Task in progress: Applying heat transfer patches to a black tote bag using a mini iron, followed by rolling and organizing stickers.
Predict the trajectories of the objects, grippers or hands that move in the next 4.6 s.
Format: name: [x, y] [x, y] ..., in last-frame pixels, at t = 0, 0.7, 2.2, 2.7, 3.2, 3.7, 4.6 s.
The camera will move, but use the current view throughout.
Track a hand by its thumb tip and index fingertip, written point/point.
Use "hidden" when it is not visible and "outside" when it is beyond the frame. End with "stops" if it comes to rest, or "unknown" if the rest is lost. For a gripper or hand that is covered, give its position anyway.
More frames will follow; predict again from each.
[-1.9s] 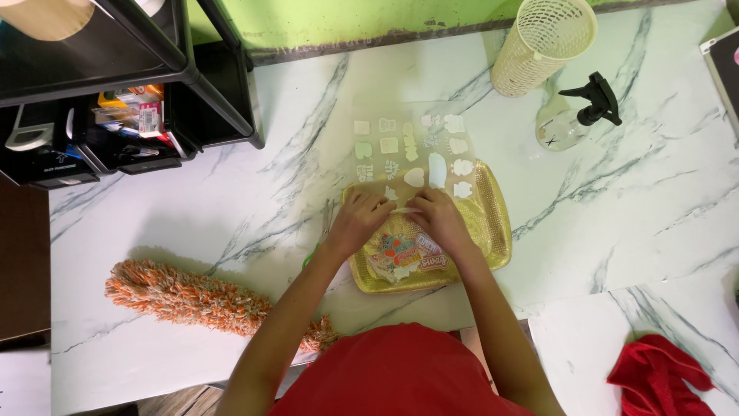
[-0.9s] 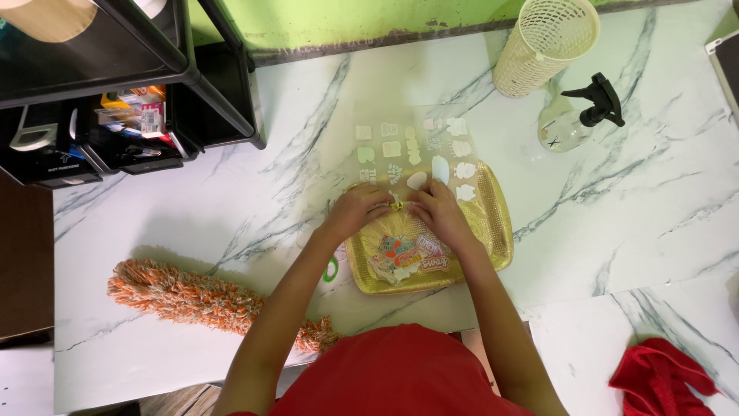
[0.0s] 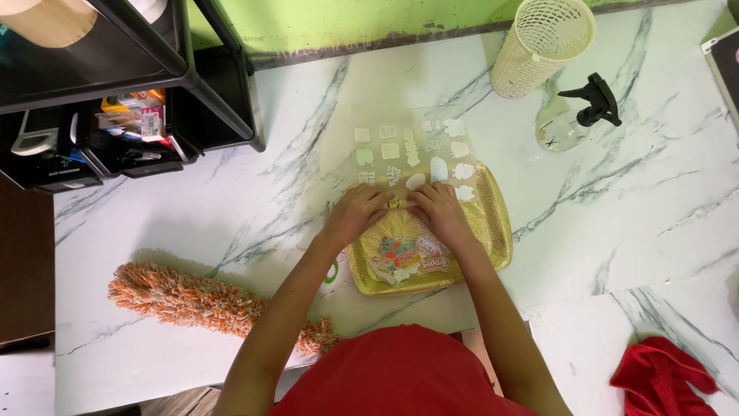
translucent sticker sheet: [410, 159] [411, 159] [417, 159] [417, 162] [414, 167] [415, 170] [417, 179]
left hand: [386, 212]/[388, 200] [381, 206]/[381, 198] [381, 204]/[378, 198] [376, 205]/[375, 194] [371, 209]/[371, 201] [375, 208]/[374, 201] [367, 207]/[367, 198]
right hand: [410, 211]/[411, 198] [410, 206]/[408, 191] [414, 201]/[413, 191] [414, 204]/[411, 189] [413, 201]/[413, 191] [413, 205]/[413, 191] [423, 204]/[413, 188]

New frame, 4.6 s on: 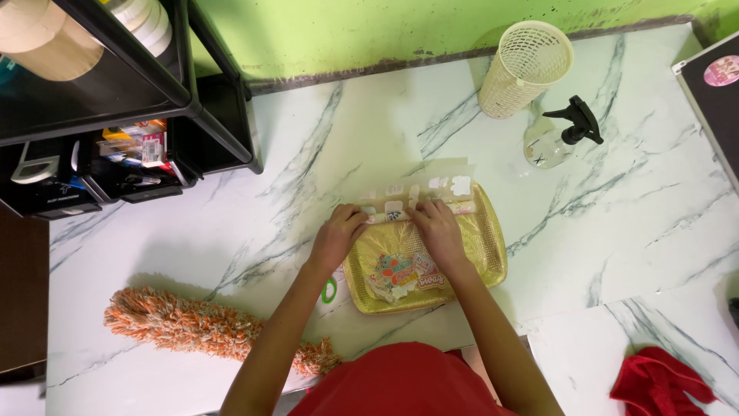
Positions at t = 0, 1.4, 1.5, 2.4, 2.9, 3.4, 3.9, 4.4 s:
translucent sticker sheet: [412, 199] [413, 204] [413, 208] stops

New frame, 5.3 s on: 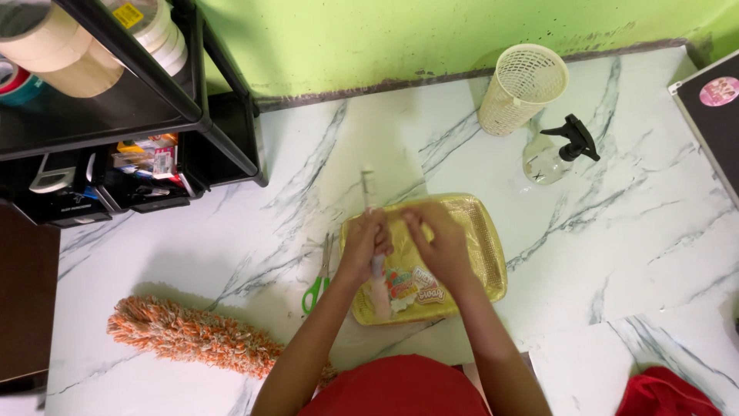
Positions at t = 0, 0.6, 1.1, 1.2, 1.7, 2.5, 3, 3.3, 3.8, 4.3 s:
translucent sticker sheet: [375, 243] [391, 244] [395, 212] [398, 207] [402, 184] [442, 184] [427, 190] [425, 209] [415, 228] [411, 231]
strip of masking tape: [516, 103] [516, 103] [516, 103] [516, 103] [516, 103] [528, 99] [499, 132] [422, 206] [412, 225] [407, 223]
left hand: [380, 211]/[380, 227] [397, 199]/[405, 220] [391, 163]/[402, 185] [389, 161]/[401, 185] [403, 145]/[406, 170] [447, 138]/[445, 162] [420, 138]/[425, 164] [403, 157]/[428, 183] [417, 178]/[439, 203] [406, 170]/[432, 207]
right hand: [408, 218]/[405, 210] [426, 205]/[422, 179] [409, 241]/[386, 252] [416, 236]/[389, 255] [415, 222]/[406, 232] [517, 107]/[527, 109] [486, 134]/[486, 132] [432, 208]/[434, 202] [433, 235]/[430, 229] [428, 229]/[418, 221]

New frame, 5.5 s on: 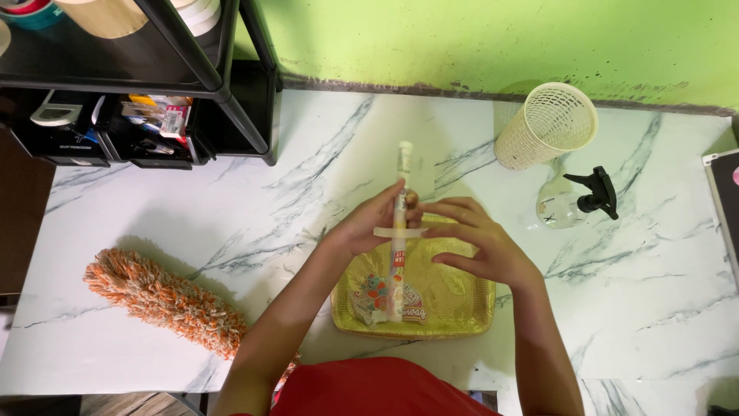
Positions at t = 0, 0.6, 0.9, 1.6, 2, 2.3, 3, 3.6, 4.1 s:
translucent sticker sheet: [400, 231] [401, 208] [401, 208] [387, 209] [381, 222] [374, 230] [372, 218] [368, 226] [366, 230]
strip of masking tape: [400, 232] [412, 213] [415, 205] [410, 208] [400, 235] [381, 265] [383, 253] [386, 255] [399, 242]
left hand: [399, 180]/[411, 205] [388, 185]/[403, 194] [388, 187]/[403, 197] [370, 186]/[385, 199] [361, 201]/[375, 212] [347, 216]/[364, 228] [347, 201]/[364, 212] [343, 209]/[363, 215] [351, 224]/[367, 225]
right hand: [432, 267]/[424, 242] [406, 225]/[417, 216] [408, 224]/[419, 216] [398, 221]/[425, 206] [399, 244]/[391, 228] [391, 254]/[385, 234] [388, 243]/[396, 223] [380, 249]/[397, 231] [391, 252]/[405, 249]

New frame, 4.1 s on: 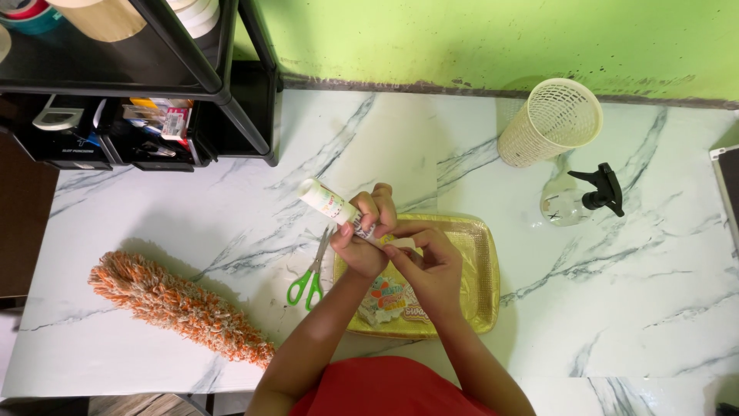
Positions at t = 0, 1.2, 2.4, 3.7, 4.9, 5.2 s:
translucent sticker sheet: [365, 230] [364, 231] [361, 235] [360, 233] [357, 240] [377, 218]
left hand: [349, 225]/[367, 225] [355, 197]/[358, 209] [353, 197]/[349, 202] [363, 202]/[364, 207] [357, 239]/[362, 235] [375, 188]/[374, 194]
right hand: [391, 251]/[405, 249] [399, 253]/[403, 243] [394, 250]/[404, 247] [397, 254]/[404, 251] [393, 264]/[403, 259] [397, 241]/[413, 236]

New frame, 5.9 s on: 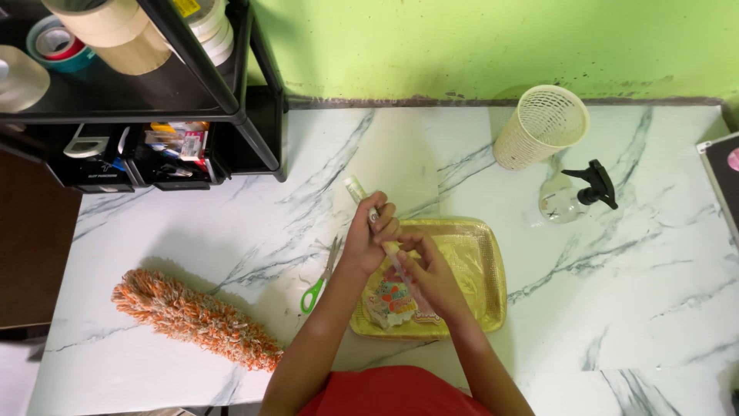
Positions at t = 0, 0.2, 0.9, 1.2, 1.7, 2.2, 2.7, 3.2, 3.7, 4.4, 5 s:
translucent sticker sheet: [387, 243] [386, 240] [412, 267] [444, 266] [490, 283] [528, 224] [546, 127] [365, 97] stops
cream mesh basket cup: [542, 126] [542, 126] [542, 126] [542, 126] [542, 126] [542, 126] [542, 126] [533, 126] [403, 125] [344, 91] [340, 97]
strip of masking tape: [390, 247] [391, 250] [415, 278] [446, 272] [497, 282] [537, 229] hidden hidden hidden hidden hidden
left hand: [377, 195]/[378, 209] [365, 198]/[371, 203] [409, 268]/[426, 258] [449, 283]/[455, 265] [500, 297]/[499, 277] [539, 240]/[541, 219] [576, 140]/[575, 120] [531, 140]/[528, 112] [408, 144]/[380, 117] [338, 131]/[313, 101] [326, 263]/[322, 248]
right hand: [402, 251]/[399, 242] [399, 270]/[386, 272] [427, 294]/[406, 304] [448, 310]/[435, 309] [474, 328]/[487, 316] [518, 281]/[538, 261] [564, 163]/[589, 138] [536, 155]/[538, 148] [416, 155]/[416, 144] [344, 137]/[335, 105] [342, 261]/[333, 237]

